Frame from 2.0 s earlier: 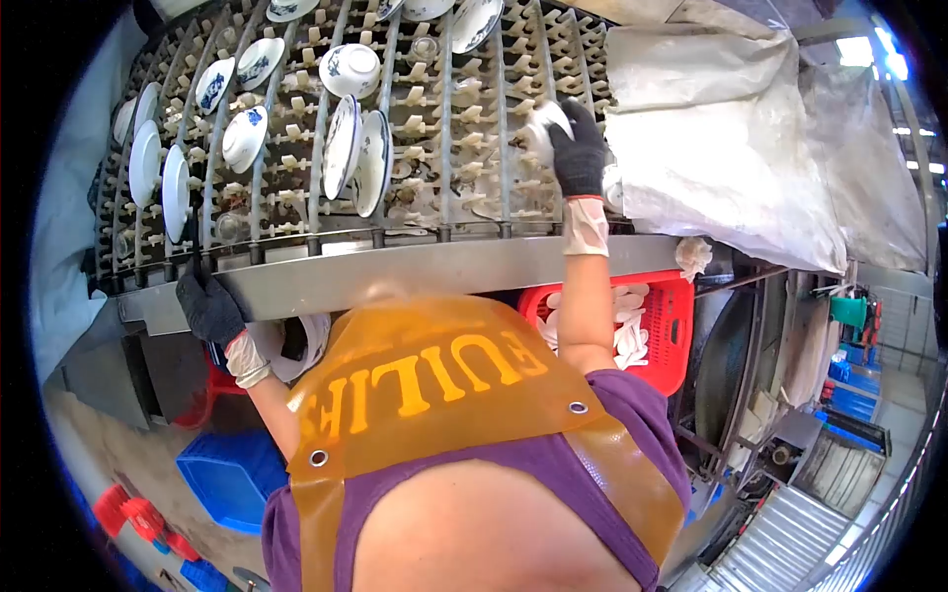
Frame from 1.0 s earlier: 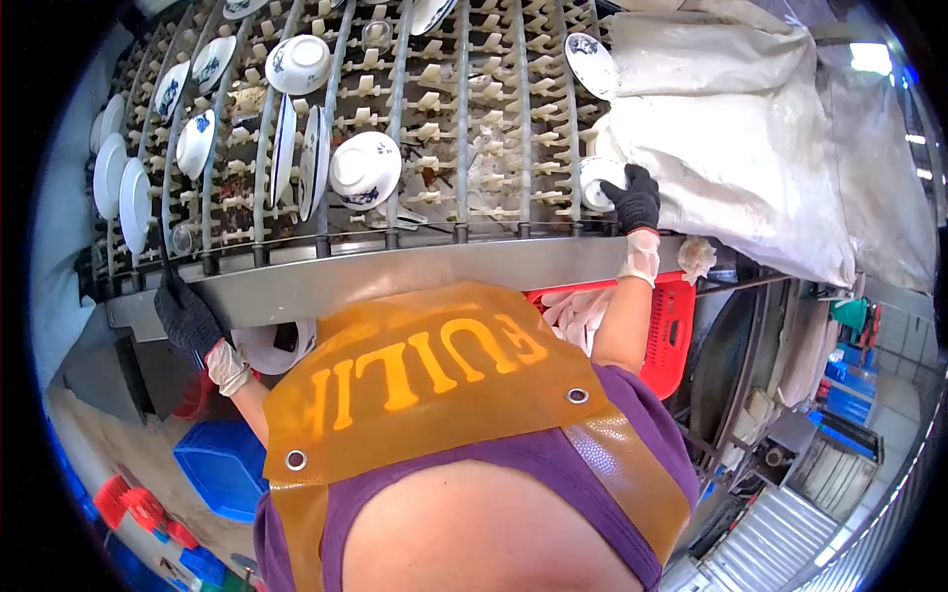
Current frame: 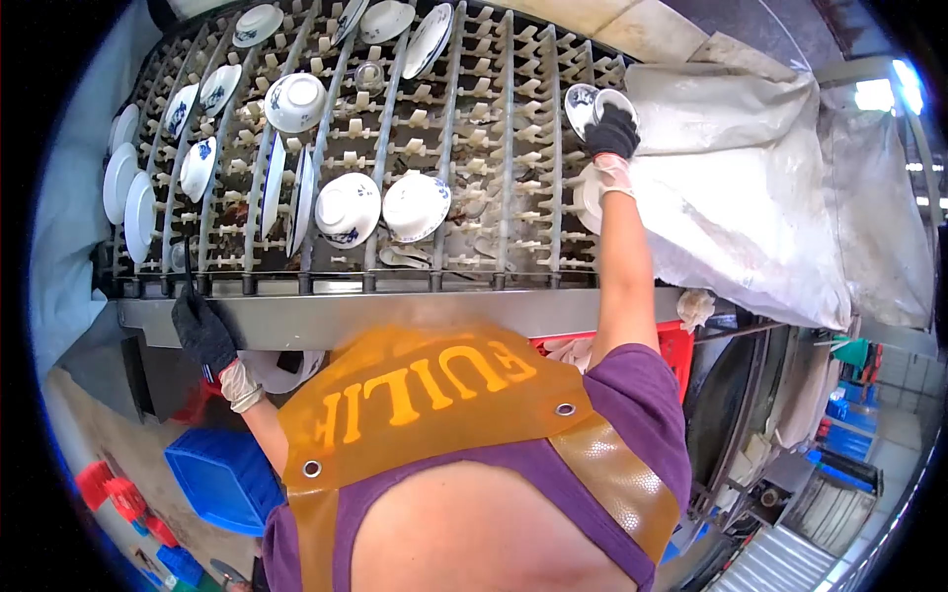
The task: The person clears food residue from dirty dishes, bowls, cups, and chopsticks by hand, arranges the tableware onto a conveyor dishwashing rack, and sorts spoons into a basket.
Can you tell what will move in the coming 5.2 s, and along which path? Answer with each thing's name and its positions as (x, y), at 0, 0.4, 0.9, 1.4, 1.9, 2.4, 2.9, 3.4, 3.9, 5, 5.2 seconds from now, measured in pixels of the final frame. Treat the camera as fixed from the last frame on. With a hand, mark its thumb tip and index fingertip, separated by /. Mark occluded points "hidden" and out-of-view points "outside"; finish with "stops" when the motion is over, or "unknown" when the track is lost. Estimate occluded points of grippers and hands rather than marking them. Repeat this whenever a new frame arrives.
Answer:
blue-patterned white bowl: (613, 110) (513, 75) (482, 100) stops
blue-patterned white plate: (584, 110) (584, 110) (582, 110) (552, 77) stops
blue-patterned white plate: (592, 200) (592, 200) (592, 200) (607, 198) (536, 177) (533, 185) stops
blue-patterned white plate: hidden hidden hidden hidden (545, 191) (557, 176) stops
blue-patterned white plate: hidden hidden hidden hidden (638, 188) (631, 165) (586, 126) (577, 131) stops
blue-patterned white plate: hidden hidden hidden hidden hidden (662, 210) (662, 210) (641, 179) (610, 112) stops
black chopsticks: (188, 274) (199, 267) (205, 267) (220, 278) (233, 277) (247, 274) (258, 273) (271, 281) (294, 285) (326, 279) (335, 286)
left hand: (195, 296)/(186, 288) (204, 295)/(197, 289) (216, 293)/(207, 288) (230, 294)/(220, 286) (245, 293)/(233, 289) (260, 291)/(248, 287) (272, 293)/(259, 293) (283, 294)/(270, 293) (306, 296)/(291, 294) (342, 295)/(327, 294) (348, 295)/(333, 294)
right hand: (586, 125)/(600, 112) (537, 81)/(536, 67) (600, 96)/(610, 91) (607, 190)/(622, 159) (570, 187)/(558, 184) (638, 171)/(644, 148) (617, 131)/(613, 123) (649, 153)/(651, 144) (651, 199)/(653, 192) (654, 266)/(660, 249) (654, 272)/(659, 255)

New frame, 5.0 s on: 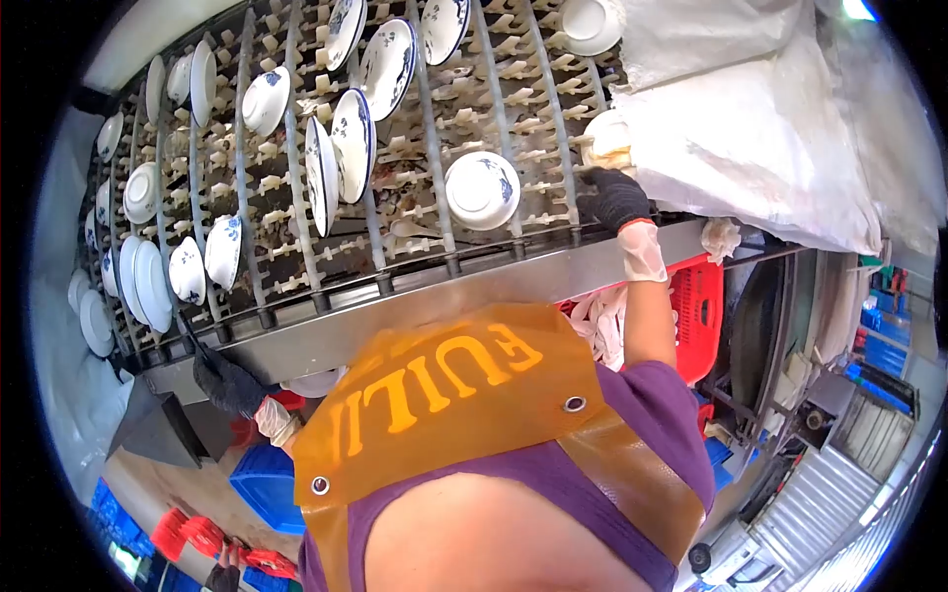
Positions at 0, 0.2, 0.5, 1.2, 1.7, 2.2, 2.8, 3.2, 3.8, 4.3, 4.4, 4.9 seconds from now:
blue-patterned white plate: (610, 142) (610, 142) (610, 142) (610, 142) (576, 116) (513, 122) stops
blue-patterned white plate: (590, 21) (590, 21) (590, 21) (590, 21) (590, 21) (579, 25) (503, 35) (478, 32) stops
black chopsticks: (194, 342) (202, 346) (203, 338) (358, 247) (246, 479) (247, 432) (289, 353) (459, 242) (455, 265) (479, 252) (476, 252) (491, 248)
yellowish food scrap: (609, 155) (609, 155) (609, 164) (408, 248) (244, 446) hidden hidden hidden hidden hidden hidden hidden
left hand: (209, 352)/(202, 353) (213, 351)/(205, 352) (217, 348)/(210, 350) (366, 263)/(370, 245) (242, 441)/(231, 446) (258, 424)/(250, 431) (242, 344)/(248, 312) (413, 207)/(433, 178) (412, 247)/(432, 217) (442, 234)/(452, 205) (441, 233)/(452, 205) (456, 233)/(469, 204)
right hand: (580, 205)/(587, 178) (584, 213)/(590, 186) (619, 177)/(625, 150) (536, 174)/(554, 126) (600, 144)/(595, 138) (583, 16)/outside (565, 47)/(557, 35) (605, 159)/(605, 145) (665, 166)/(683, 155) (672, 123)/(682, 115) (677, 119)/(682, 112) (646, 104)/(648, 93)

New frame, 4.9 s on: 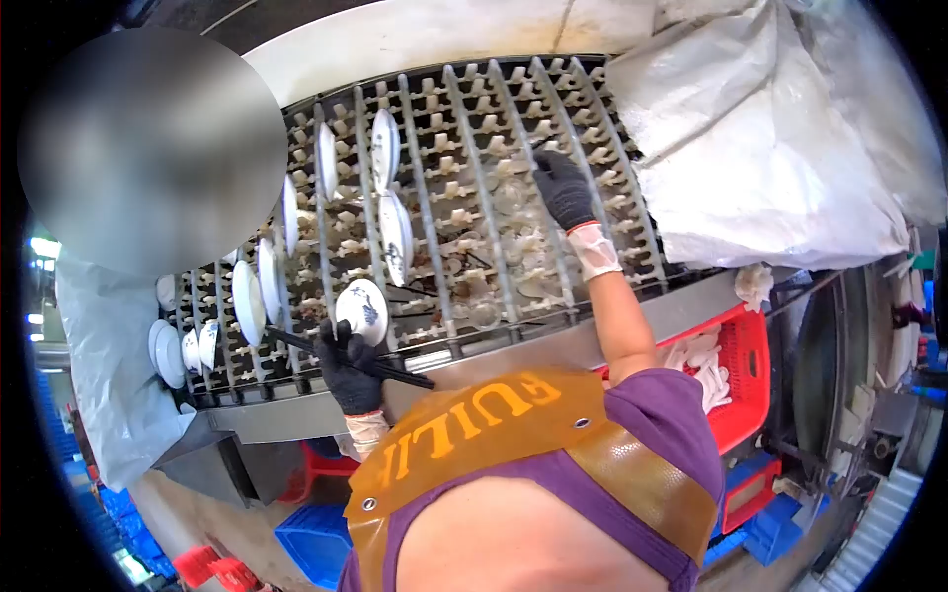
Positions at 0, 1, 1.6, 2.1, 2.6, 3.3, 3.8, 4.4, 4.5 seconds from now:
left hand: (315, 346)/(325, 323) (578, 340)/(578, 328) (587, 326)/(585, 321) (491, 332)/(488, 322) (457, 335)/(454, 319) (479, 350)/(472, 341) (499, 358)/(491, 349) (524, 351)/(517, 342) (529, 355)/(523, 347)
right hand: (537, 172)/(538, 158) (614, 401)/(626, 388) (749, 352)/(755, 340) (489, 345)/(482, 320) (469, 348)/(453, 311) (483, 375)/(463, 357) (503, 354)/(497, 336) (524, 353)/(516, 335) (533, 352)/(525, 336)

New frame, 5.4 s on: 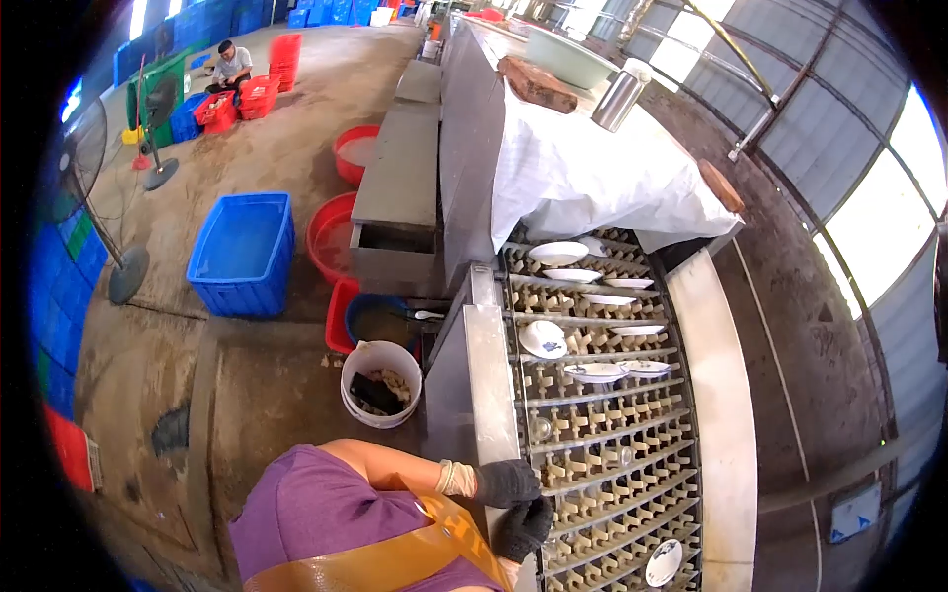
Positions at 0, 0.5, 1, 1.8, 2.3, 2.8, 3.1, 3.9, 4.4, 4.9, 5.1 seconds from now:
blue-patterned white plate: (664, 562) (664, 562) (664, 562) (664, 562) (672, 545) (670, 535) stops
blue-patterned white plate: hidden hidden hidden outside outside outside outside (626, 575) stops
blue-patterned white plate: hidden hidden hidden hidden hidden outside outside outside outside (620, 587) (620, 587)
left hand: (525, 499)/(530, 495) (525, 510)/(530, 505) (526, 520)/(531, 515) (536, 534)/(546, 531) (541, 545)/(551, 540) (541, 557)/(552, 553) (545, 565)/(555, 562) (549, 583)/(558, 579) outside outside outside
right hand: (527, 502)/(535, 499) (528, 513)/(534, 509) (525, 524)/(533, 518) (548, 553)/(564, 547) (667, 560)/(677, 562) outside outside outside outside outside/(560, 588) outside

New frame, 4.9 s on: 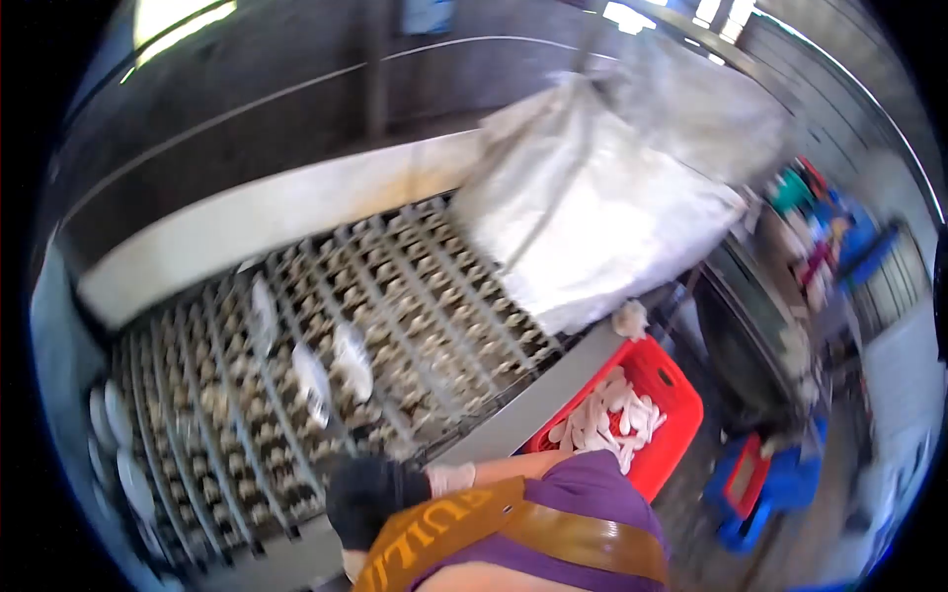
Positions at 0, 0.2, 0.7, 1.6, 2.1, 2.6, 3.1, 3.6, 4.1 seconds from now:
blue-patterned white plate: hidden hidden (488, 285) (415, 278) (399, 293) stops
blue-patterned white bowl: hidden hidden hidden (516, 310) (508, 306) (432, 383) stops
blue-patterned white bowl: hidden hidden hidden hidden (516, 297) (446, 359) (453, 334) stops
clear glass cup: hidden hidden hidden hidden hidden (546, 342) (546, 342) (520, 339) hidden
left hand: (366, 485)/(360, 473) (372, 468)/(366, 454) (377, 458)/(373, 444) (350, 510)/(340, 500) (361, 501)/(353, 488) (373, 496)/(364, 484) (387, 487)/(379, 475) (400, 479)/(393, 467) (413, 472)/(405, 460)
right hand: (352, 489)/(343, 480) (362, 522)/(345, 507) (376, 518)/(350, 500) (432, 266)/(436, 252) (500, 318)/(509, 294) (457, 342)/(451, 332) (531, 324)/(530, 304) (516, 357)/(517, 328) (514, 361)/(510, 333)

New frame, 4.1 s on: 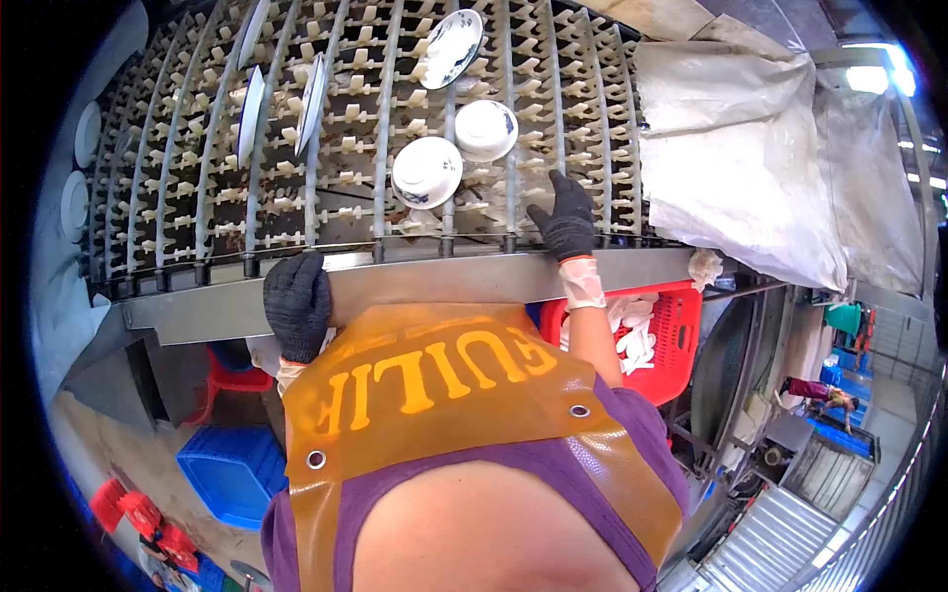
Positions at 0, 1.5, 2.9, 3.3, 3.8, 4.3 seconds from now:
blue-patterned white plate: hidden (515, 56) (531, 93) stops
blue-patterned white plate: hidden (651, 91) (651, 91) (627, 77) (611, 72) (611, 72)
left hand: (318, 275)/(315, 256) (382, 268)/(383, 250) (464, 219)/(460, 198) (373, 279)/(372, 243) (322, 360)/(313, 314) (280, 361)/(270, 370)
right hand: (533, 209)/(554, 175) (591, 103)/(599, 96) (575, 77)/(575, 71) (636, 85)/(647, 85) (637, 97)/(658, 86) (635, 147)/(639, 135)

